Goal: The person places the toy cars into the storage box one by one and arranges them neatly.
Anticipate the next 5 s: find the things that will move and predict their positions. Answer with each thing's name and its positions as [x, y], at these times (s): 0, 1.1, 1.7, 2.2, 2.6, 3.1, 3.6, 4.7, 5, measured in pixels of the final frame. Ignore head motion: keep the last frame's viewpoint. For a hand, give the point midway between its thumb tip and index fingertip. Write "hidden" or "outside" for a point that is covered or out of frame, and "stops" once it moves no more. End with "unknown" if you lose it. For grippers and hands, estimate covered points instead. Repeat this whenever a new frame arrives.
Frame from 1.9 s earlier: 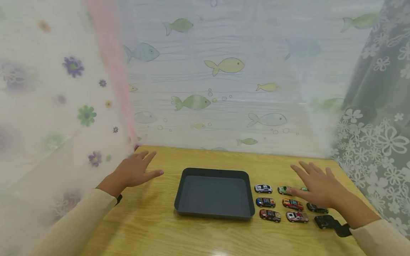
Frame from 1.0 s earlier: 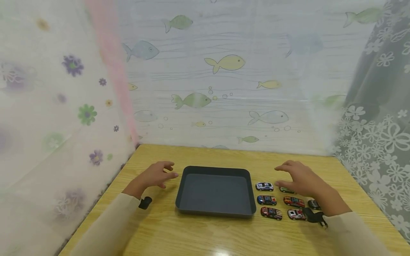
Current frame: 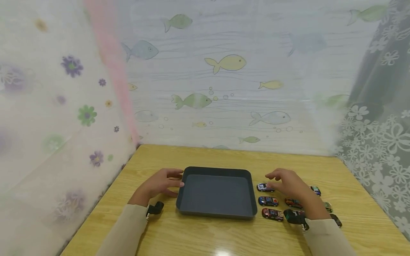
white toy car: [265, 187] [265, 187] [261, 183] [253, 172] [237, 171] [222, 172] [209, 172] [198, 177] [198, 177]
right hand: [264, 181] [263, 188] [259, 182] [253, 173] [236, 172] [220, 173] [207, 174] [197, 177] [196, 178]

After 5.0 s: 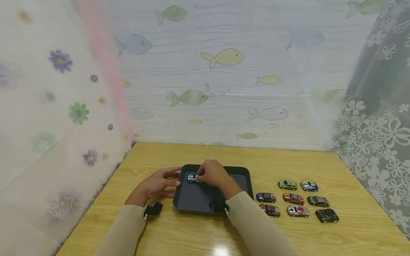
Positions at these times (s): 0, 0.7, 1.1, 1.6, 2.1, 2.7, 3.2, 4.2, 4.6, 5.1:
right hand: [194, 179] [194, 178] [197, 176] [212, 173] [230, 173] [251, 178] [260, 187] [261, 198] stops

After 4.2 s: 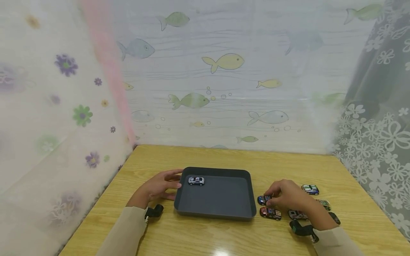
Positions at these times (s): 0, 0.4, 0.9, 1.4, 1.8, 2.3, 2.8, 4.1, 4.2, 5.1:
blue and orange toy car: [266, 200] [266, 200] [267, 198] [265, 191] [259, 187] [250, 187] [239, 183] [220, 174] [219, 175] [202, 187]
right hand: [263, 200] [263, 200] [263, 198] [262, 192] [256, 188] [248, 188] [237, 183] [217, 175] [215, 175] [201, 187]

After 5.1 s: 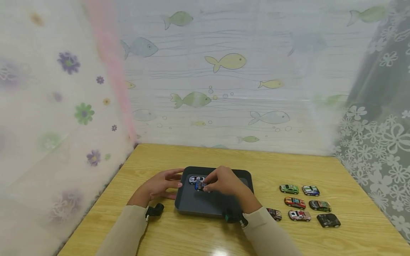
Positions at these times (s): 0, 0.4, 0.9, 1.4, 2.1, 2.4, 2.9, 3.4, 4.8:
blue and orange toy car: [202, 186] [201, 190] [199, 192] [197, 192] [195, 192] stops
right hand: [201, 187] [200, 189] [198, 191] [196, 191] [193, 191] [193, 191] [193, 190] [193, 187] [231, 180]

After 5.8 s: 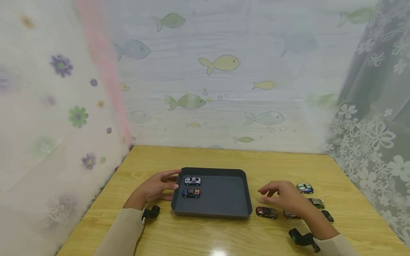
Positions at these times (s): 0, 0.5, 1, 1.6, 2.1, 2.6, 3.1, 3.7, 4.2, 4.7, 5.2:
red and black toy car: [267, 213] [267, 213] [267, 213] [267, 212] [265, 213] [266, 212] [265, 212] [262, 211] [262, 210] [260, 199] [240, 192]
left hand: [177, 178] [177, 178] [175, 182] [175, 183] [175, 186] [174, 183] stops
right hand: [256, 195] [262, 202] [263, 206] [262, 213] [260, 215] [259, 215] [260, 215] [258, 214] [258, 210] [256, 200] [237, 194]

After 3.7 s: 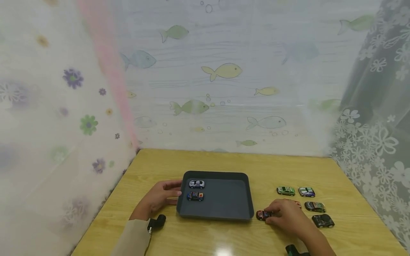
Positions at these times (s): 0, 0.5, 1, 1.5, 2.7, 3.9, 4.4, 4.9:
red and black toy car: [266, 215] [266, 214] [264, 204] [245, 197] [207, 194] [195, 203] [194, 207] [193, 208]
right hand: [262, 218] [262, 213] [260, 204] [242, 199] [206, 196] [192, 203] [191, 206] [190, 207]

